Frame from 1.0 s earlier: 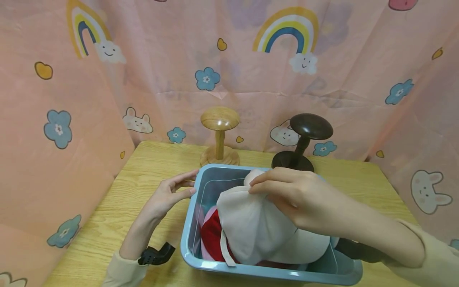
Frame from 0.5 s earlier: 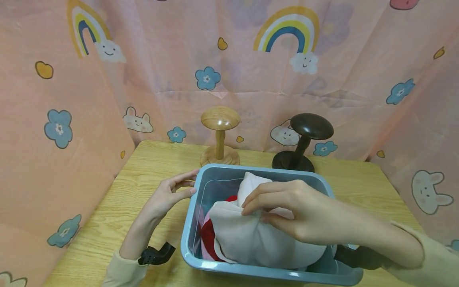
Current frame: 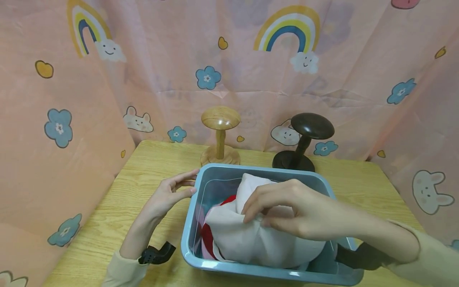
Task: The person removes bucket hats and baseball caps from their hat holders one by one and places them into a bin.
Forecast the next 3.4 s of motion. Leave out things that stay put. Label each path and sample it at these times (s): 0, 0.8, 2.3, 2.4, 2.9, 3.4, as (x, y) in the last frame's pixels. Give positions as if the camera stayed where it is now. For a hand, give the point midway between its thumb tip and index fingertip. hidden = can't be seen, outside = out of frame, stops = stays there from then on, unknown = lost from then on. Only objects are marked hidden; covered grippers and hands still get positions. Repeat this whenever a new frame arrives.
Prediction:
white baseball cap: (258, 234) (257, 224) (256, 233) (256, 233) (255, 234) hidden
right hand: (260, 221) (263, 227) (245, 230) stops

